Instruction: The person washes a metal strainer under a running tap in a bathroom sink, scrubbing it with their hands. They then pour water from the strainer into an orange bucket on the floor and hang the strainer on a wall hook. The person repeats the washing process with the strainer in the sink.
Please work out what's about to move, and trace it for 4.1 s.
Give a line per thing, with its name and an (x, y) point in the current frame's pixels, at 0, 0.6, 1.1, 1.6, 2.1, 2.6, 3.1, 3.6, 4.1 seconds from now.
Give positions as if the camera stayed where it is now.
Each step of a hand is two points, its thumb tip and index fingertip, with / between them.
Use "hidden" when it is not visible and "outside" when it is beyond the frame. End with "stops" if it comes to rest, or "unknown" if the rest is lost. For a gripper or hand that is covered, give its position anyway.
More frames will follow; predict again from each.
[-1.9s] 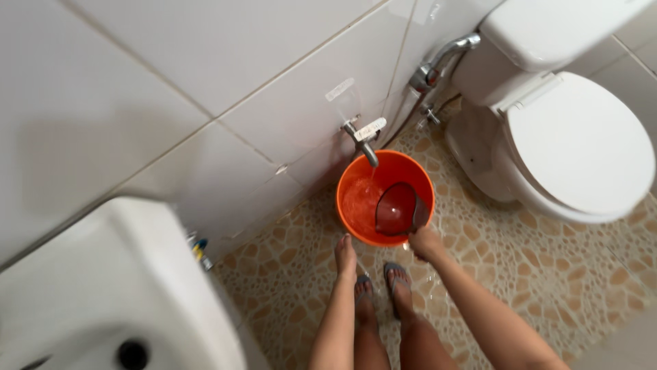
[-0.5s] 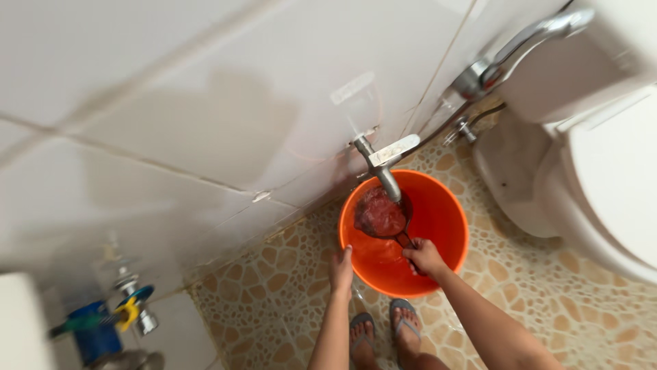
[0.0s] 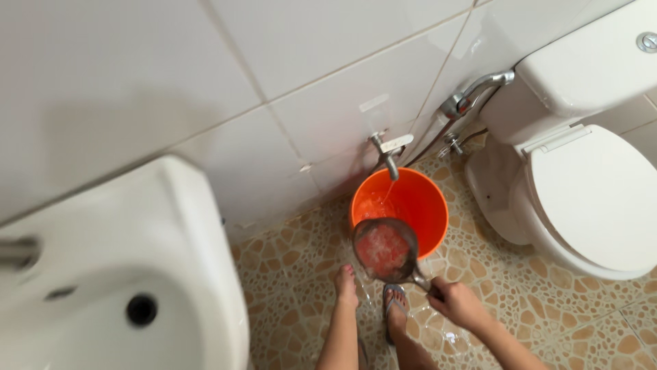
translucent gray water dipper: (387, 251) outside outside outside outside outside (609, 334) (482, 244) (410, 226)
left hand: (346, 253)/(351, 251) (258, 366)/(272, 362) outside outside outside outside (547, 336)/(546, 330) (461, 264)/(461, 264) (367, 225)/(346, 227)
right hand: (428, 298)/(434, 291) outside outside outside outside outside outside (484, 289)/(478, 292) (418, 247)/(416, 251)

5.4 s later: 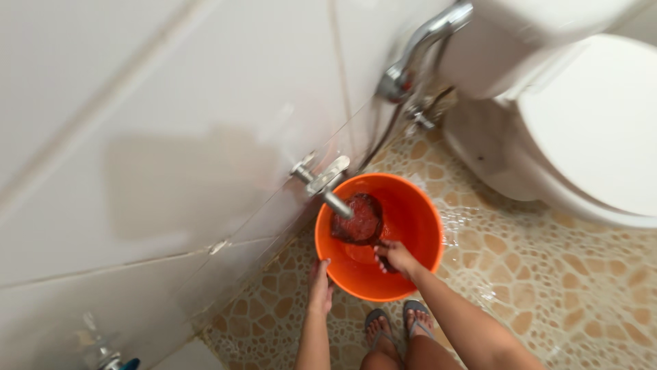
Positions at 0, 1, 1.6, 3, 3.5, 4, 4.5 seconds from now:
translucent gray water dipper: (357, 220) outside outside outside hidden outside outside
orange plastic bucket: (379, 237) (400, 225) stops
left hand: (328, 259)/(321, 256) outside outside outside outside outside outside
right hand: (376, 247)/(374, 248) outside outside outside unknown

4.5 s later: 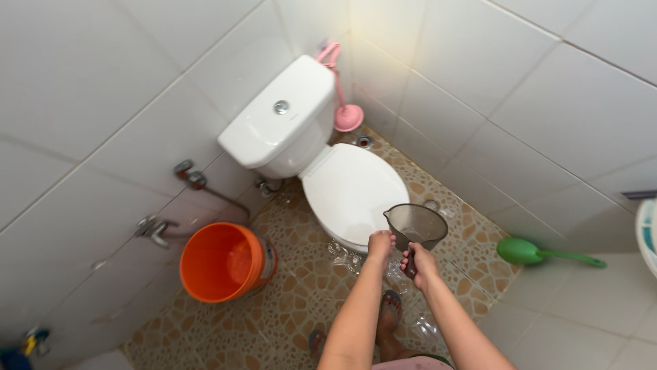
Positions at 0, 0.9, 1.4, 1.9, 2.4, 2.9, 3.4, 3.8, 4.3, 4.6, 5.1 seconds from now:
translucent gray water dipper: (417, 227) (277, 264) (232, 273) (210, 267) (228, 262) (239, 262) (241, 252) (228, 247) (196, 266) (196, 278) (249, 315)
orange plastic bucket: (226, 262) (226, 262) (226, 262) (226, 262) (226, 262) (243, 253) (238, 249) (241, 253) (223, 259) stops
left hand: (389, 231)/(392, 231) (266, 289)/(271, 286) (231, 296)/(237, 295) (211, 278)/(217, 274) (193, 299)/(196, 298) (204, 266)/(212, 267) (214, 275)/(214, 269) (208, 276)/(213, 270) (186, 284)/(197, 283) (199, 297)/(199, 292) (229, 317)/(233, 310)
right hand: (410, 243)/(409, 249) (272, 304)/(276, 303) (232, 313)/(239, 307) (220, 288)/(221, 295) (232, 279)/(234, 281) (242, 264)/(240, 270) (239, 253)/(236, 253) (239, 257)/(240, 262) (216, 291)/(216, 293) (214, 312)/(216, 314) (237, 362)/(243, 362)

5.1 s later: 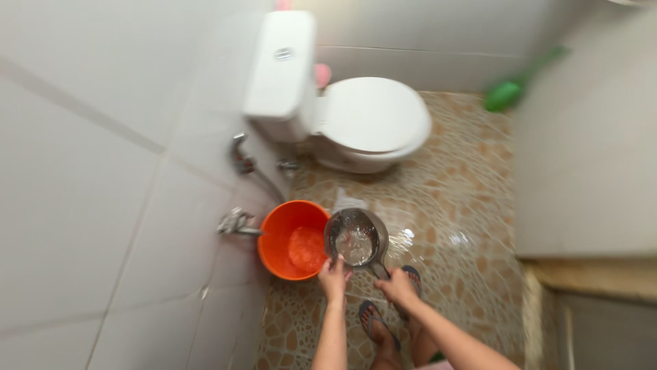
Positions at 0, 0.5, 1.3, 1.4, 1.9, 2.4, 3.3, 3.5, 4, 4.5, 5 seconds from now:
translucent gray water dipper: (356, 239) (503, 204) outside outside outside outside outside outside outside (545, 70) (558, 58)
left hand: (339, 257)/(336, 256) (468, 226)/(472, 228) outside outside outside outside outside outside (531, 16)/(530, 23) (486, 86)/(485, 88) (550, 35)/(540, 32)
right hand: (375, 280)/(379, 279) (507, 251)/(507, 260) outside outside outside outside outside outside (590, 33)/(586, 26) (554, 87)/(551, 94) (583, 61)/(574, 66)

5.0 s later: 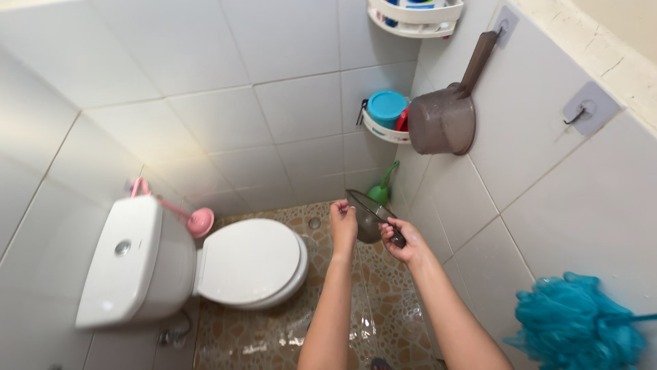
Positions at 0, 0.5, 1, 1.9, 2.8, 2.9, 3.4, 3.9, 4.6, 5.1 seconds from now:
translucent gray water dipper: (369, 218) (350, 181) (358, 168) (370, 150) (368, 147) (368, 147) (368, 149) (368, 151) (336, 161) (289, 190)
blue lidded container: (386, 108) (386, 108) (386, 108) (380, 108) (383, 95) (384, 95) (388, 101) (381, 110) (395, 112) (395, 112)
left hand: (351, 208)/(346, 203) (322, 156)/(319, 144) (352, 132)/(349, 120) (374, 112)/(368, 101) (388, 101)/(389, 97) (389, 102)/(389, 97) (378, 108)/(380, 94) (371, 125)/(372, 115) (314, 176)/(308, 176) (285, 215)/(293, 218)
right hand: (388, 217)/(382, 223) (368, 181)/(358, 181) (376, 176)/(367, 179) (376, 159)/(375, 166) (370, 161)/(370, 167) (370, 161)/(369, 167) (371, 163)/(370, 168) (370, 164)/(368, 170) (337, 181)/(337, 180) (303, 220)/(301, 216)

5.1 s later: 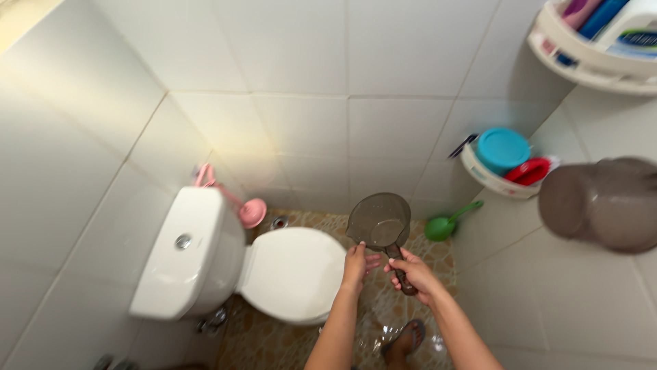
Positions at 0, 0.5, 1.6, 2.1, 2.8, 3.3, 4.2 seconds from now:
translucent gray water dipper: (380, 222) (363, 282) outside outside outside outside outside
left hand: (362, 243)/(366, 246) (344, 302)/(349, 299) outside outside outside outside unknown
right hand: (392, 260)/(387, 253) (371, 340)/(365, 333) outside outside outside outside outside

